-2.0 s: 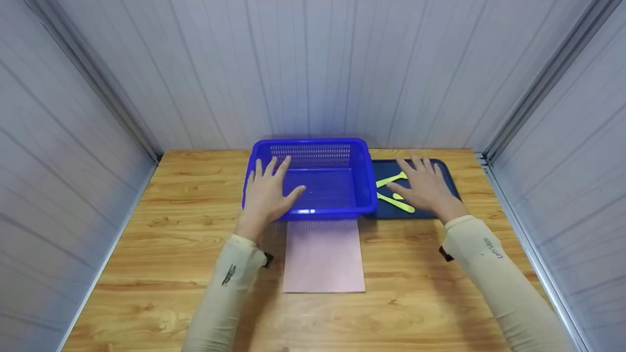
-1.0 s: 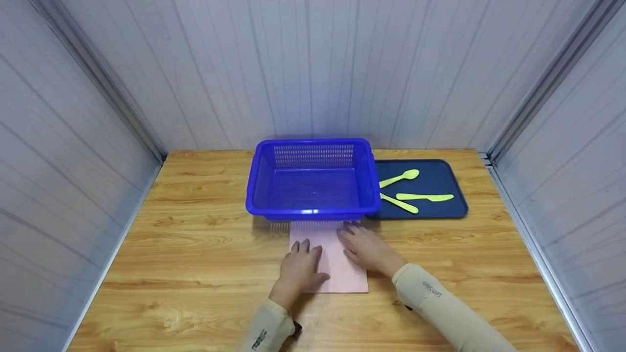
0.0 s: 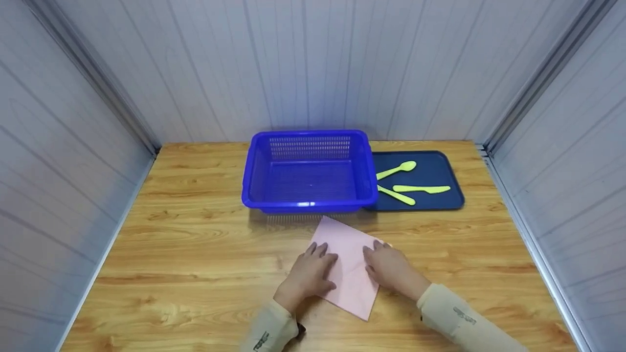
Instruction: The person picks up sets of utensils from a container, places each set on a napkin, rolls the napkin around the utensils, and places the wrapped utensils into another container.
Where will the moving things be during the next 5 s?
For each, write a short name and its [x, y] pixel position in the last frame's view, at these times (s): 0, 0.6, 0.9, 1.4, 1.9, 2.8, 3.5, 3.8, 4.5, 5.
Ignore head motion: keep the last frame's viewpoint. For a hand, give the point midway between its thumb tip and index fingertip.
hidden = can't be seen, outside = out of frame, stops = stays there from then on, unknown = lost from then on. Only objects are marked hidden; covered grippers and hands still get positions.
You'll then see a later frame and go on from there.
pink paper napkin: [346, 266] [359, 287] [363, 291] stops
yellow plastic fork: [391, 194] [391, 194] [391, 194] [391, 194] [389, 192] [396, 197] [361, 254] [353, 264] [351, 274] [351, 279]
left hand: [332, 269] [345, 291] [347, 299] stops
right hand: [362, 255] [385, 296] [388, 300] [390, 262] [389, 190] [398, 204] [356, 256] [347, 263] [346, 275] [344, 276]

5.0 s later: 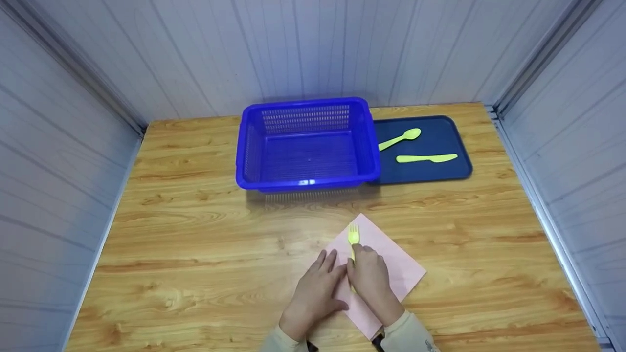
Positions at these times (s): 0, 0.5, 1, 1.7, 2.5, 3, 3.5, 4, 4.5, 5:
yellow plastic knife: [426, 158] [426, 158] [426, 158] [432, 157] [430, 158] [409, 197] [371, 242] [367, 250] stops
right hand: [348, 253] [349, 251] [405, 179] [408, 166] [426, 163] [407, 199] [366, 243] [360, 252] [359, 253] [365, 248]

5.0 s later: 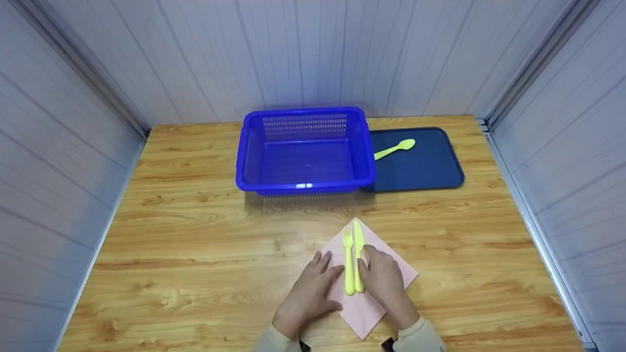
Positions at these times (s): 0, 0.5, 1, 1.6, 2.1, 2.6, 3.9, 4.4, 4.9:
yellow plastic spoon: [391, 150] [391, 150] [391, 150] [404, 150] [400, 161] [400, 197] [373, 250] stops
right hand: [359, 251] [388, 192] [378, 157] [391, 158] [397, 158] [392, 190] [365, 245] stops

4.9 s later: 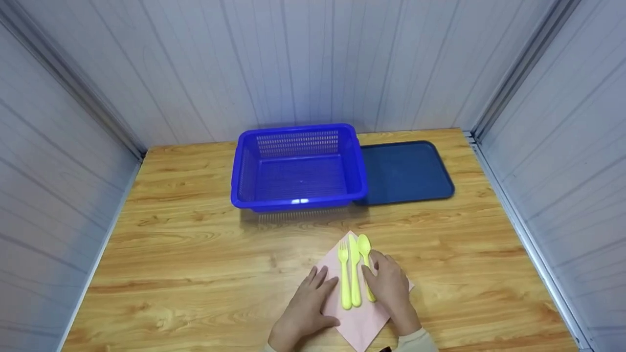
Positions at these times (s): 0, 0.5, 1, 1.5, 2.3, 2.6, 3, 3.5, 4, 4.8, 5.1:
pink paper napkin: [356, 289] [356, 289] [356, 290] [356, 287] [355, 282] [355, 281] [354, 280] [355, 280] [356, 279] [344, 277] [344, 276]
yellow plastic spoon: [368, 265] [367, 266] [355, 268] stops
left hand: [335, 298] [336, 298] [335, 298] [335, 297] [334, 286] [333, 285] [351, 299] [361, 303] [364, 303] [362, 299] [360, 298]
right hand: [363, 258] [363, 283] [358, 341] [357, 321] [359, 278] [359, 277] [358, 277] [377, 269] [386, 281] [367, 289] [367, 288]

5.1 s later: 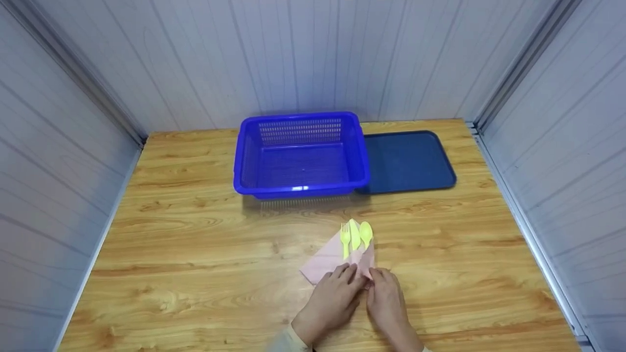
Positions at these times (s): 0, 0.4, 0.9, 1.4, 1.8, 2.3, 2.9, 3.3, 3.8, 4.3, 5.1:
pink paper napkin: [345, 262] [345, 262] [343, 262] [343, 262] [344, 261] [344, 262] [344, 261] [346, 261] [355, 258] stops
yellow plastic fork: [345, 254] [345, 254] [345, 254] [345, 254] [345, 254] [345, 254] [345, 254] [345, 254] [344, 235] [349, 233] [349, 234]
yellow plastic spoon: [367, 243] [367, 243] [367, 243] [367, 243] [367, 243] [367, 243] [367, 243] [367, 243] [353, 238] [358, 238] [358, 242]
left hand: [361, 284] [358, 285] [356, 285] [349, 285] [342, 286] [321, 269] [310, 267] [320, 260] [349, 257] [357, 260] [354, 271]
right hand: [368, 274] [365, 273] [355, 275] [354, 279] [347, 277] [340, 279] [341, 280] [339, 280] [342, 277] [350, 274] [364, 273]

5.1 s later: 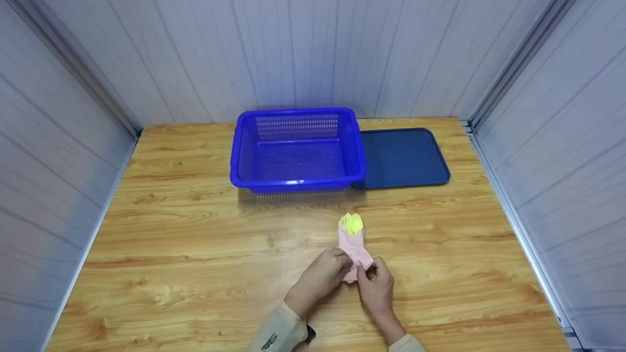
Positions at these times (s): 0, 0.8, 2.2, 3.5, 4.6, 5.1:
pink paper napkin: [354, 254] [357, 253] [352, 251] [339, 233] [334, 175] [324, 150]
yellow plastic fork: [345, 225] [346, 224] [340, 223] [317, 198] [319, 139] [316, 133]
yellow plastic knife: [349, 224] [349, 223] [345, 222] [321, 196] [325, 137] hidden
yellow plastic spoon: [356, 224] [356, 223] [349, 222] [332, 199] [336, 140] [324, 131]
left hand: [349, 264] [357, 268] [351, 265] [343, 234] [336, 178] [320, 156]
right hand: [359, 266] [373, 260] [354, 258] [359, 234] [346, 181] [334, 151]

